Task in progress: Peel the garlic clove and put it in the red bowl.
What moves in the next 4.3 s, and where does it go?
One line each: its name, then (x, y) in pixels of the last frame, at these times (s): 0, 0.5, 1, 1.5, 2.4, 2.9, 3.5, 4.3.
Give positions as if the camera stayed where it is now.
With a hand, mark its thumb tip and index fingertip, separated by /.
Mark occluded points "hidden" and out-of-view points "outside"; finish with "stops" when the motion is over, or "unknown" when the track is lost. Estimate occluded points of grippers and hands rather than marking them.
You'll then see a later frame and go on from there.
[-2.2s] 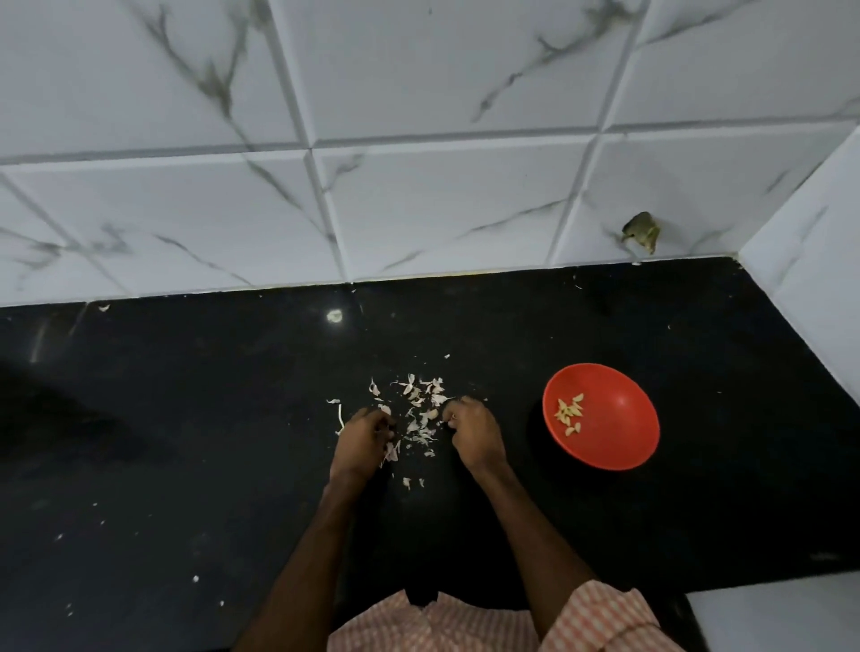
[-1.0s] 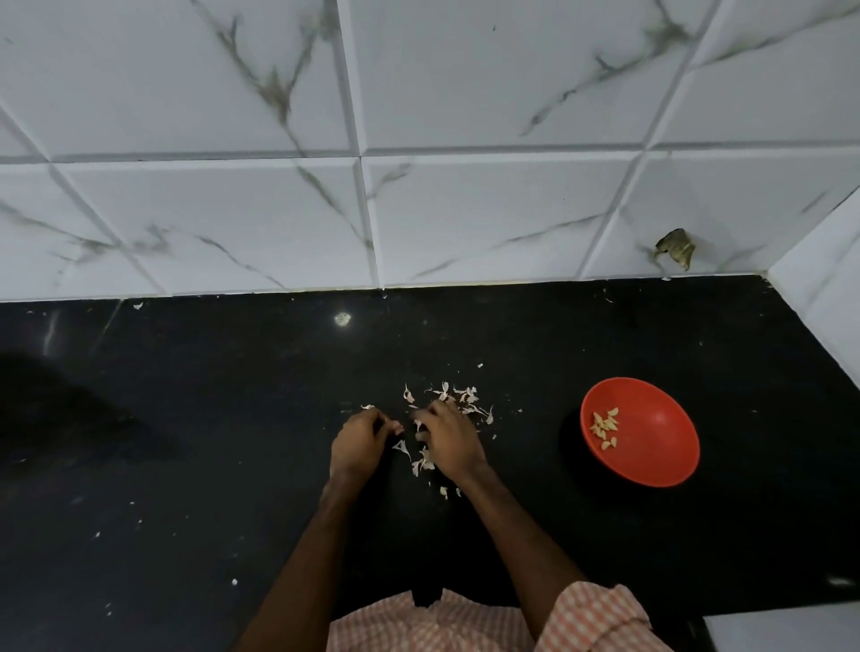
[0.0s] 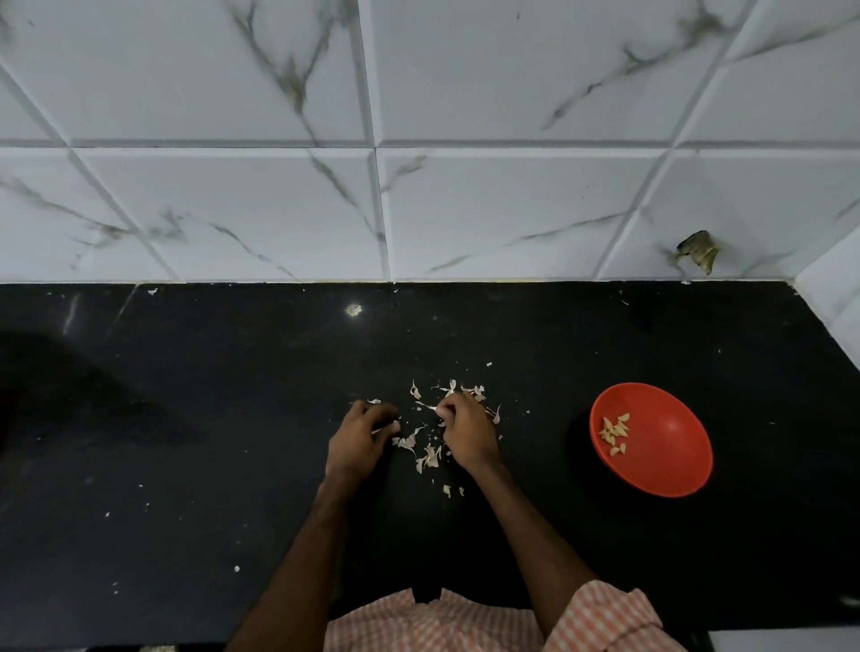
small garlic clove: (441, 410) (442, 388) (454, 388) (464, 386) (457, 371) (458, 367) (469, 361) (466, 382)
left hand: (397, 424)/(395, 410) (441, 395)/(439, 396) (455, 395)/(448, 402) (460, 387)/(459, 405) (453, 363)/(458, 389) (453, 365)/(460, 385) (466, 357)/(466, 376) (460, 377)/(459, 386)
right hand: (445, 410)/(441, 408) (446, 391)/(442, 391) (455, 383)/(452, 387) (465, 374)/(459, 384) (464, 370)/(461, 368) (463, 360)/(461, 382) (473, 354)/(464, 372) (468, 381)/(475, 399)

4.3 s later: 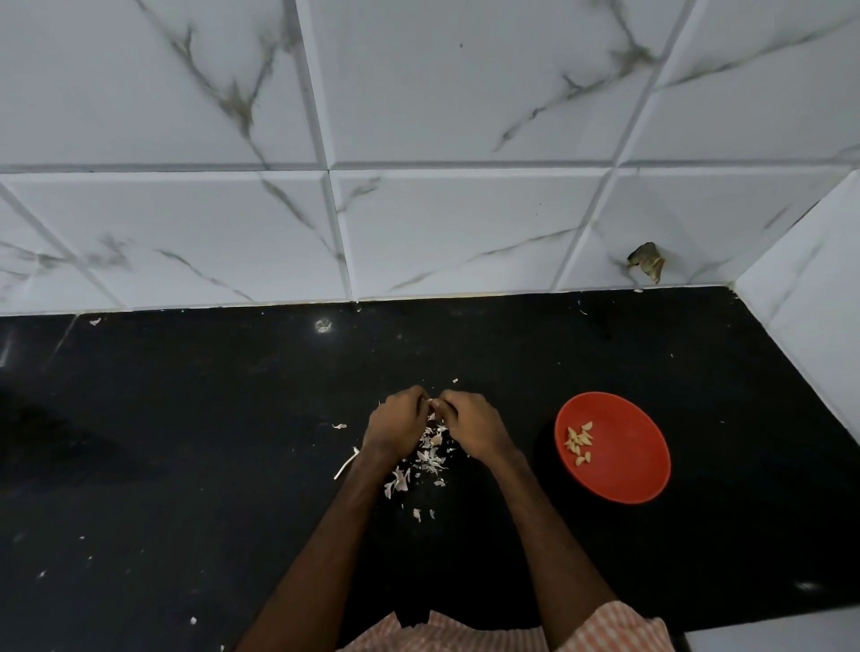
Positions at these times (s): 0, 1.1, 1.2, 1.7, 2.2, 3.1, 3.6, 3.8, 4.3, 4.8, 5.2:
small garlic clove: (431, 402) (431, 398) (430, 398) (434, 392) (428, 386) (427, 384) stops
left hand: (425, 397)/(425, 405) (427, 402)/(435, 417) (427, 399)/(434, 416) (431, 393)/(435, 410) (430, 389)/(432, 404) (421, 387)/(431, 397) (426, 390)/(431, 404) (426, 375)/(431, 396) (425, 381)/(429, 401) stops
right hand: (433, 401)/(441, 418) (443, 405)/(437, 417) (438, 400)/(433, 413) (439, 392)/(439, 408) (433, 390)/(428, 407) (430, 379)/(425, 379) (438, 377)/(434, 379) (436, 372)/(431, 375) (431, 375)/(432, 379) (433, 375)/(428, 375) (438, 376)/(431, 379)

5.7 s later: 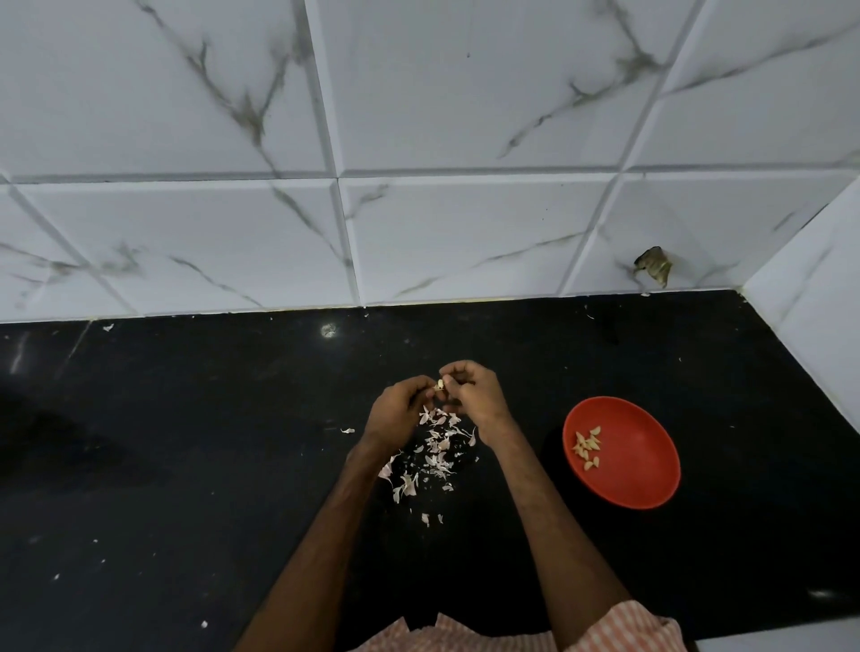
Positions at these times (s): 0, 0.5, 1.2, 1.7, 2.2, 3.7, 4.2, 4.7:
small garlic clove: (441, 384) (433, 386) (433, 376) (429, 375) (453, 377) (610, 448) stops
left hand: (430, 392)/(442, 398) (432, 391)/(438, 395) (435, 382)/(433, 387) (423, 381)/(430, 391) (424, 389)/(435, 395) (439, 434)/(445, 419) (408, 449)/(418, 450) (376, 438)/(388, 432)
right hand: (447, 381)/(441, 377) (440, 389)/(433, 382) (440, 382)/(438, 377) (442, 380)/(433, 373) (457, 374)/(454, 374) (482, 439)/(466, 424) (466, 441)/(456, 424) (457, 440)/(452, 438)

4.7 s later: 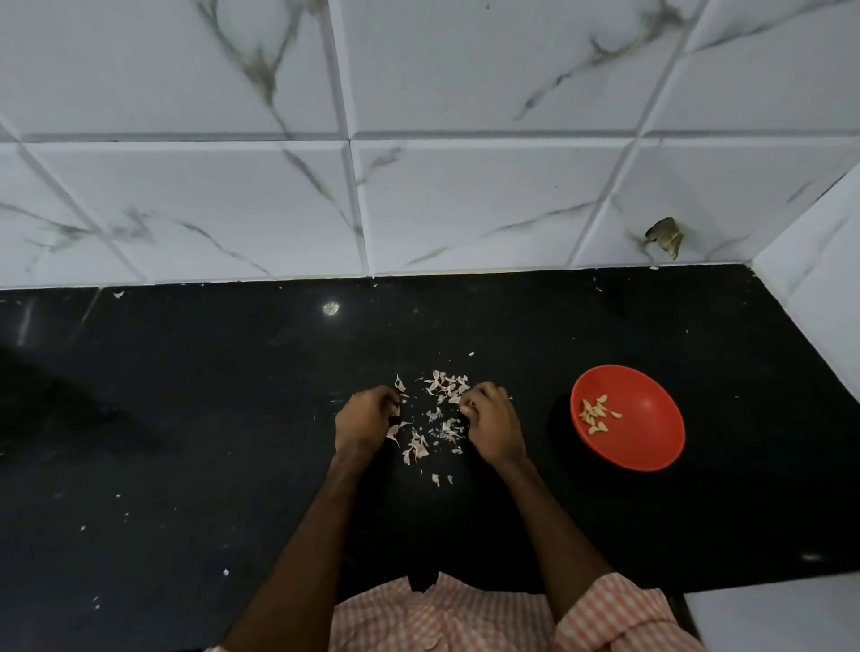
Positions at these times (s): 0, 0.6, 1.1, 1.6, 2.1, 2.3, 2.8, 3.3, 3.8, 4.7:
pale papery garlic piece: hidden hidden (459, 395) (471, 388) (446, 384) (439, 379) (404, 364) (401, 362) (409, 363) (415, 371)
left hand: (387, 402)/(399, 397) (399, 422)/(404, 410) (394, 436)/(390, 409) (398, 408)/(398, 408) (451, 390)/(446, 388) (444, 384)/(435, 387) (406, 366)/(402, 375) (402, 364)/(400, 374) (411, 365)/(407, 374) (419, 375)/(411, 381)
right hand: (466, 406)/(461, 404) (459, 395)/(456, 389) (462, 396)/(462, 393) (472, 387)/(469, 386) (450, 379)/(446, 381) (445, 377)/(438, 373) (436, 431)/(441, 397) (410, 451)/(410, 425) (425, 421)/(413, 413) (439, 400)/(436, 430)

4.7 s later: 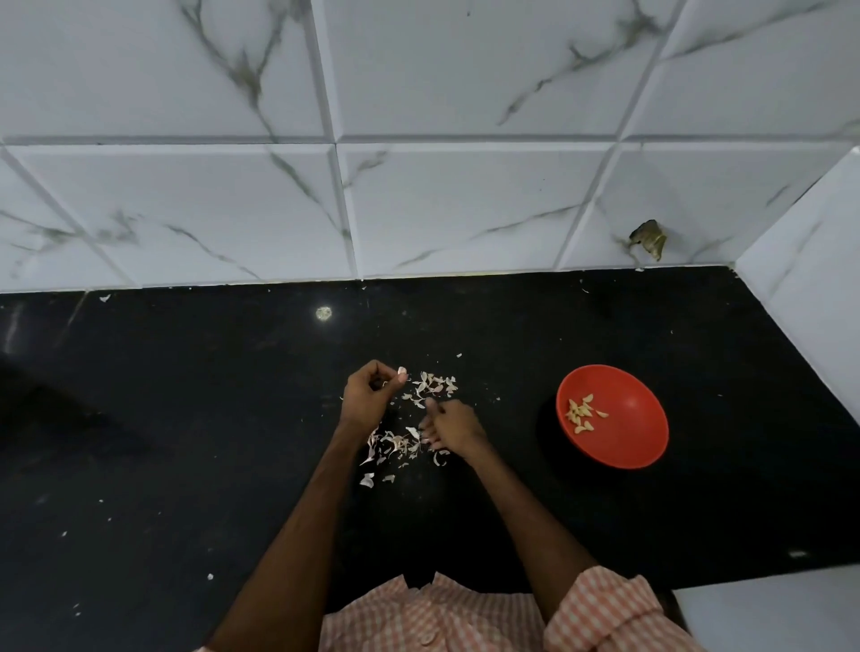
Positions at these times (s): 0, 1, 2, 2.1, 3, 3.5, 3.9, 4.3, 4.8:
pale papery garlic piece: (402, 372) (425, 369) (437, 374) (434, 372) hidden hidden hidden hidden hidden
left hand: (405, 376)/(397, 383) (428, 369)/(427, 376) (432, 376)/(435, 382) (433, 374)/(436, 381) (425, 406)/(420, 405) (388, 395)/(388, 392) (403, 399)/(401, 392) (435, 418)/(431, 412) (429, 415)/(423, 405)
right hand: (426, 401)/(424, 431) (431, 365)/(429, 365) (446, 370)/(438, 364) (443, 365)/(437, 361) (472, 387)/(468, 387) (436, 394)/(438, 387) (436, 400)/(439, 394) (458, 380)/(463, 386) (440, 377)/(433, 371)

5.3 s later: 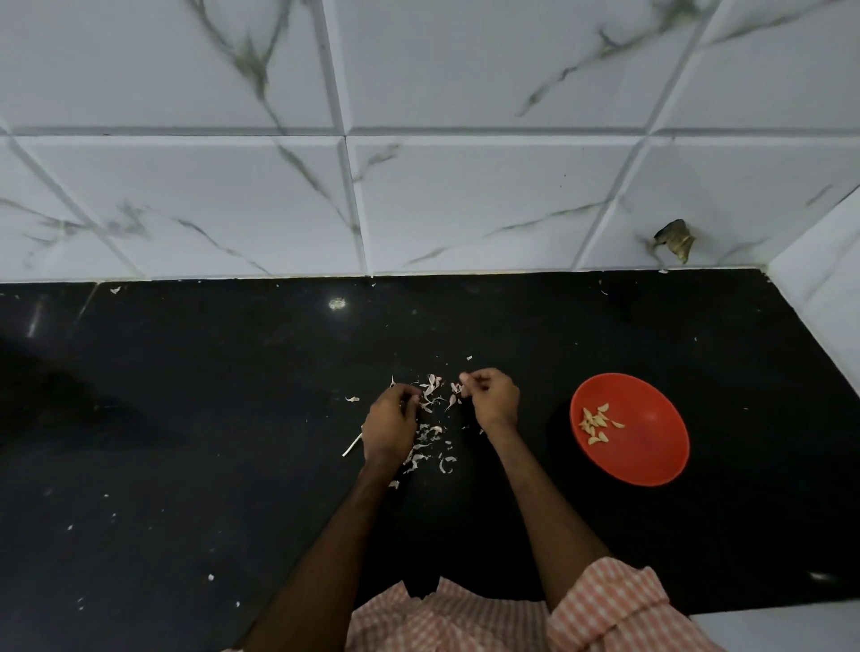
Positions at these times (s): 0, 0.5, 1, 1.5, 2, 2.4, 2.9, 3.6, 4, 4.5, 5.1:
unpeeled garlic clove: (465, 380) (449, 384) (440, 381) (441, 376) (449, 379) (444, 368) (439, 370) (449, 361) (451, 371) (451, 373) (444, 352)
left hand: (415, 397)/(419, 394) (450, 388)/(446, 397) (442, 386)/(448, 397) (440, 381)/(444, 396) (449, 379)/(444, 401) (443, 371)/(450, 385) (438, 374)/(445, 388) (448, 365)/(448, 377) (449, 377)/(447, 392) (447, 377)/(448, 390) (435, 352)/(441, 369)
right hand: (463, 376)/(466, 378) (453, 379)/(452, 378) (449, 379)/(446, 382) (445, 377)/(442, 380) (450, 377)/(446, 385) (446, 361)/(447, 362) (443, 368)/(440, 365) (455, 356)/(451, 359) (456, 367)/(458, 370) (455, 359)/(458, 392) (450, 354)/(450, 349)

